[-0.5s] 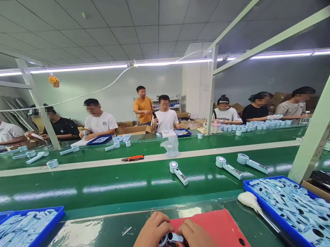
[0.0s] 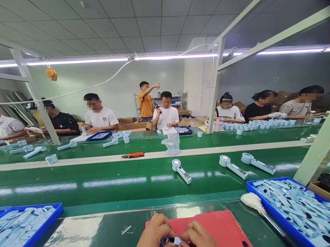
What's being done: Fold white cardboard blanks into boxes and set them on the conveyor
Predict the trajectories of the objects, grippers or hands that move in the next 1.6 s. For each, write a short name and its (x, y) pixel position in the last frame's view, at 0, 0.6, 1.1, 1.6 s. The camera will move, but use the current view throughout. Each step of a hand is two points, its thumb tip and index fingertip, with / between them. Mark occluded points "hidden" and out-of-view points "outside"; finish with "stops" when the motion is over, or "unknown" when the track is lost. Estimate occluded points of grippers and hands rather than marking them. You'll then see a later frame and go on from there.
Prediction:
light blue handheld fan body: (167, 242) outside outside outside
left hand: (175, 246)/(175, 240) outside outside outside

